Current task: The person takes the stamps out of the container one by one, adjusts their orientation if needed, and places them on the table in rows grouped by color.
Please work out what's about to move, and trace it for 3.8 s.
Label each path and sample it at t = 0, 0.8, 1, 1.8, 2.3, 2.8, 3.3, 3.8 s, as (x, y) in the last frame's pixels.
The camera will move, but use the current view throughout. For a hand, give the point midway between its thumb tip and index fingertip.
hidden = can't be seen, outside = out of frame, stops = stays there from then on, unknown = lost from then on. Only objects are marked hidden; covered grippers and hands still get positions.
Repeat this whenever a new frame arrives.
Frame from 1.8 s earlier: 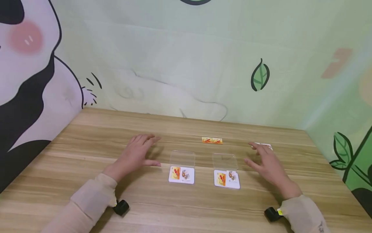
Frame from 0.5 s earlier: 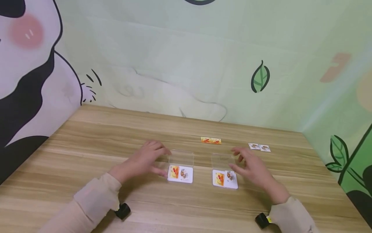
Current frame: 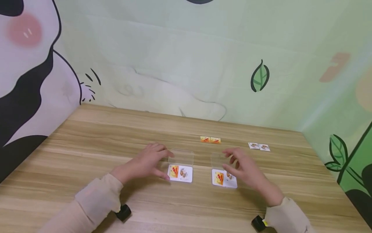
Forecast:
right hand: (218, 156) (206, 161) (203, 162) (189, 165) (185, 165) (179, 165) (175, 164) (173, 165)

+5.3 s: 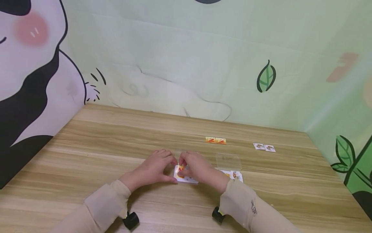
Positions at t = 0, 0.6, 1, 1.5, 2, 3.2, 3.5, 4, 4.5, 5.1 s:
yellow and red stamp: (181, 172) (181, 172) (181, 172) (182, 171) (183, 167) (195, 141) (198, 138) (201, 135) stops
right hand: (178, 166) (178, 162) (179, 163) (181, 162) (183, 159) (196, 137) (199, 135) stops

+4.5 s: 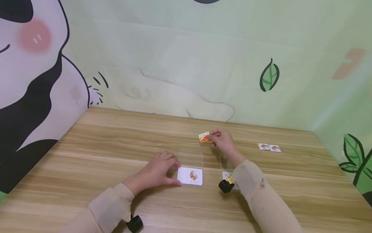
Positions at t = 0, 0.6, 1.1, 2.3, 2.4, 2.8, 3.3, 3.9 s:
right hand: (205, 135) (204, 136) (205, 137) (204, 139) (204, 139) (204, 138) (206, 133) (206, 127)

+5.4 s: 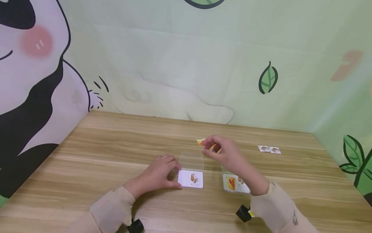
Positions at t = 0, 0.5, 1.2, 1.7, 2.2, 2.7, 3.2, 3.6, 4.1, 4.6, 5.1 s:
right hand: (199, 148) (196, 159) (192, 167) (191, 171) (191, 174) (191, 174) (191, 174) stops

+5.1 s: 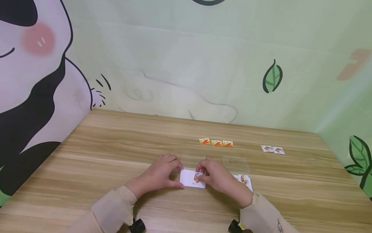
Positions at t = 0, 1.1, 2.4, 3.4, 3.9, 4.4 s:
white stamp with brown picture: (197, 179) (198, 180) (200, 176) (213, 157) (219, 150) (227, 144)
right hand: (195, 171) (197, 171) (199, 168) (214, 152) (219, 146) (226, 140)

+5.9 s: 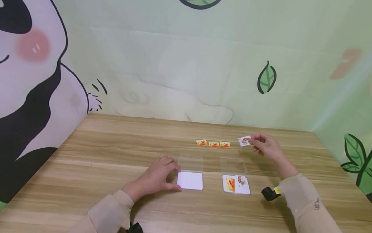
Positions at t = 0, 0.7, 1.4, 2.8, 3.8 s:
white stamp with brown picture: (245, 140) (252, 144) (253, 147) stops
right hand: (242, 138) (248, 141) (249, 143) (251, 147) (250, 147)

